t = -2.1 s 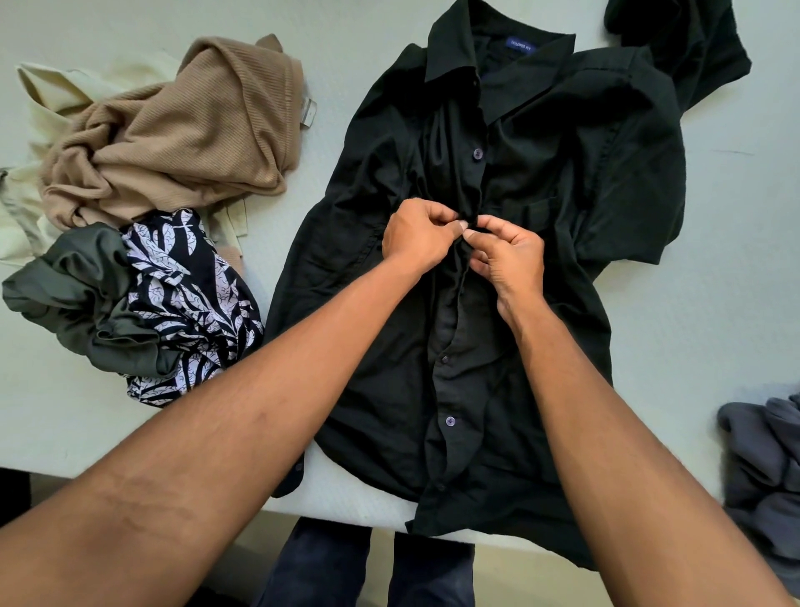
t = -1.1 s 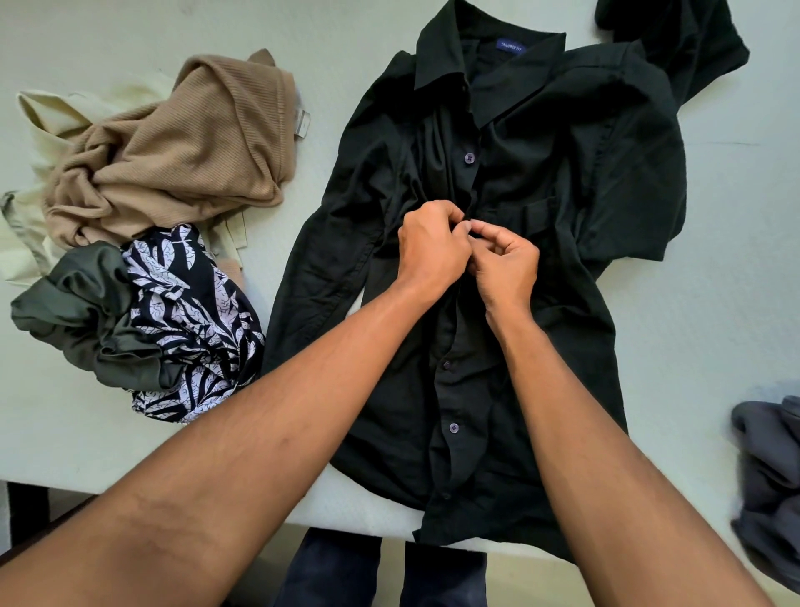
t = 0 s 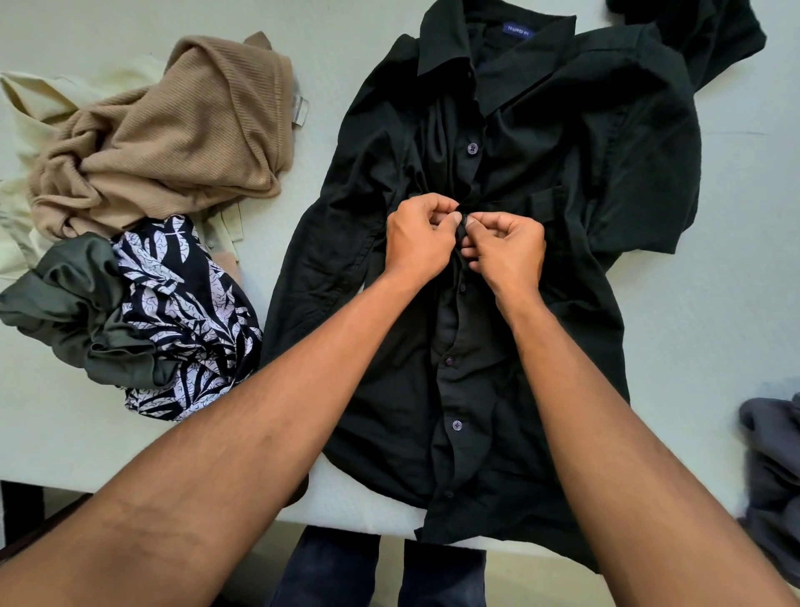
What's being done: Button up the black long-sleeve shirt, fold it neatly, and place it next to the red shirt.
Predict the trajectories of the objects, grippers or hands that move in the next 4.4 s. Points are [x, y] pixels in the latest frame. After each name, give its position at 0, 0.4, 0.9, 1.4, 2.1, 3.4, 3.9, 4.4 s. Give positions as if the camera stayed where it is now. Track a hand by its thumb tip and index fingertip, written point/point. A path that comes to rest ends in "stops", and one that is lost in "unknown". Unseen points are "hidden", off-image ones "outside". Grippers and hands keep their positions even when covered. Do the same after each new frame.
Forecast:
left hand: [452, 214]/[453, 210] [449, 221]/[453, 213] [452, 224]/[458, 216] [456, 220]/[459, 215] [452, 221]/[451, 213] [457, 228]/[450, 223] [444, 178]/[448, 171] [447, 162]/[445, 116]
right hand: [471, 218]/[466, 220] [467, 227]/[466, 219] [469, 224]/[465, 219] [471, 227]/[468, 221] [478, 232]/[477, 222] [480, 237]/[473, 234] [493, 167]/[495, 154] [463, 183]/[470, 157]

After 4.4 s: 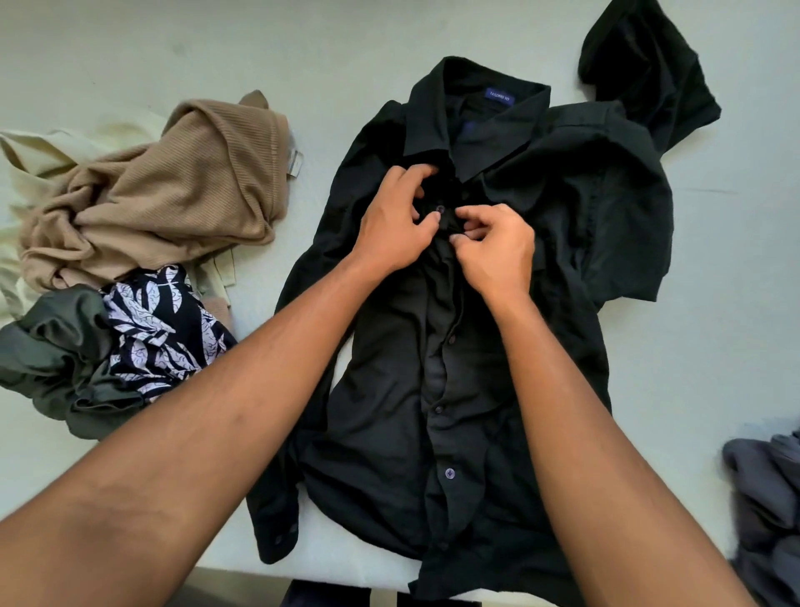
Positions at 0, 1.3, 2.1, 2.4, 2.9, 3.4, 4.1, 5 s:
left hand: [437, 214]/[434, 172] [450, 203]/[452, 208] [458, 203]/[458, 207] [461, 203]/[458, 211] [459, 209]/[456, 218] [454, 208]/[454, 219] [449, 208]/[448, 227] [456, 209]/[452, 222]
right hand: [453, 233]/[459, 208] [465, 211]/[472, 208] [463, 218]/[476, 203] [469, 221]/[478, 206] [470, 224]/[476, 208] [463, 218]/[472, 208] [458, 221]/[470, 210] [465, 223]/[466, 210]

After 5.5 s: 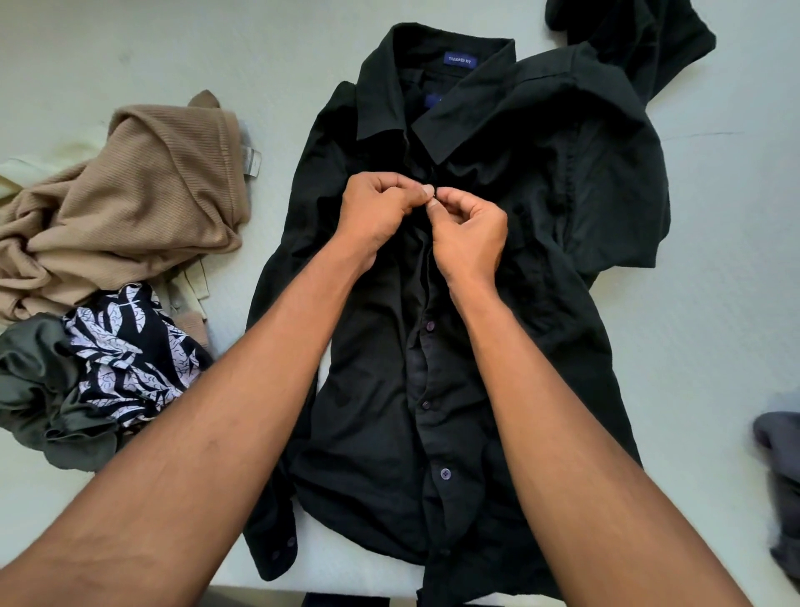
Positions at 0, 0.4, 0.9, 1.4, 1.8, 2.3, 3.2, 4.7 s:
left hand: [426, 193]/[424, 197] [424, 188]/[423, 201] [423, 185]/[410, 205] [428, 184]/[420, 208] [421, 180]/[414, 205] [418, 189]/[414, 210] [409, 203]/[414, 196] [361, 127]/[333, 93]
right hand: [431, 201]/[434, 192] [438, 198]/[437, 190] [439, 198]/[438, 189] [434, 199]/[432, 199] [443, 205]/[436, 214] [423, 205]/[431, 195] [426, 199]/[415, 205] [498, 117]/[534, 54]

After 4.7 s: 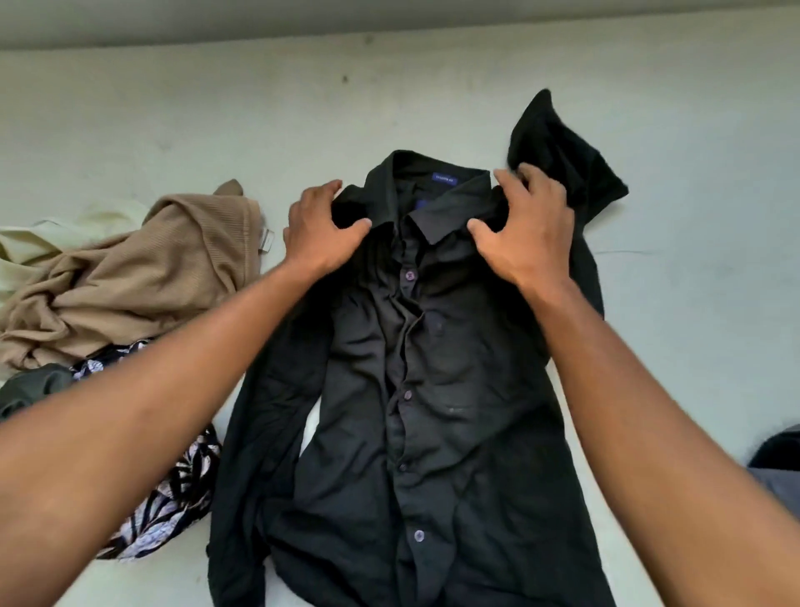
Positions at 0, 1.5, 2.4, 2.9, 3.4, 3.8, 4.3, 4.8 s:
black long-sleeve button-up shirt: [419, 390] [426, 547] [422, 290] [418, 318] [410, 343] [412, 325] [419, 363] [414, 342]
left hand: [362, 222]/[342, 192] [164, 301]/[168, 269] [333, 458]/[291, 429] [316, 524]/[314, 503] [310, 563]/[307, 552] [317, 590]/[307, 573] [299, 556]/[268, 553] [254, 489]/[241, 461]
right hand: [473, 227]/[500, 184] [670, 296]/[658, 259] [592, 415]/[633, 388] [617, 518]/[609, 516] [589, 521]/[642, 480] [639, 500]/[635, 474] [585, 510]/[591, 475] [260, 438]/[270, 424]

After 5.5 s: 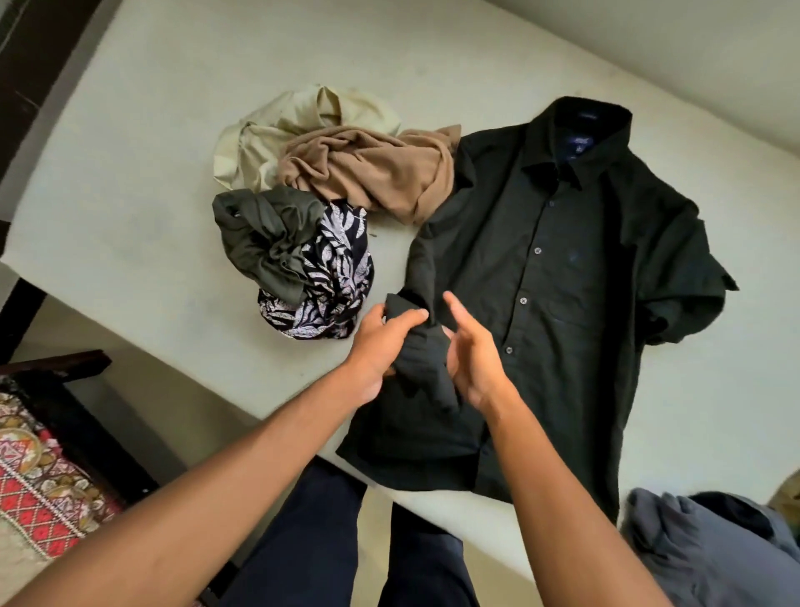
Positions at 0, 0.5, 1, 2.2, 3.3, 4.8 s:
black long-sleeve button-up shirt: [528, 307] [541, 325] [534, 323] [553, 341] [550, 330] [530, 332]
left hand: [428, 314]/[414, 313] [482, 357]/[440, 319] [482, 404]/[448, 365] [641, 288]/[642, 279] [679, 350]/[700, 326] [530, 317]/[536, 294]
right hand: [435, 310]/[433, 299] [492, 396]/[466, 390] [521, 442]/[532, 431] [626, 384]/[617, 368] outside [610, 398]/[657, 403]

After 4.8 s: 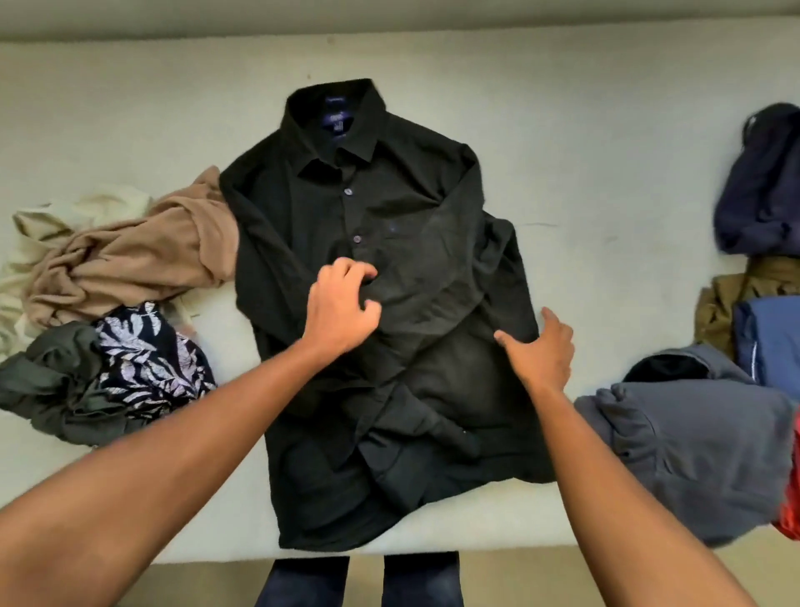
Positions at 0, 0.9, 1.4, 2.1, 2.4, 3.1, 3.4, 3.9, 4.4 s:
black long-sleeve button-up shirt: [388, 319] [376, 333] [311, 319] [316, 325] [315, 324] [313, 350] [312, 351] [331, 378] [343, 443]
left hand: [368, 309]/[367, 282] [377, 204]/[397, 191] [246, 232]/[254, 224] [317, 335]/[325, 285] [310, 387]/[330, 338] [308, 456]/[264, 446] [312, 461]/[304, 451] [356, 541]/[349, 524] [299, 558]/[295, 514]
right hand: [499, 334]/[545, 311] [448, 455]/[446, 405] [246, 521]/[277, 436] [341, 493]/[360, 449] [360, 491]/[373, 471] [390, 467]/[422, 420] [364, 458]/[373, 426] [405, 522]/[401, 499] [405, 538]/[428, 485]

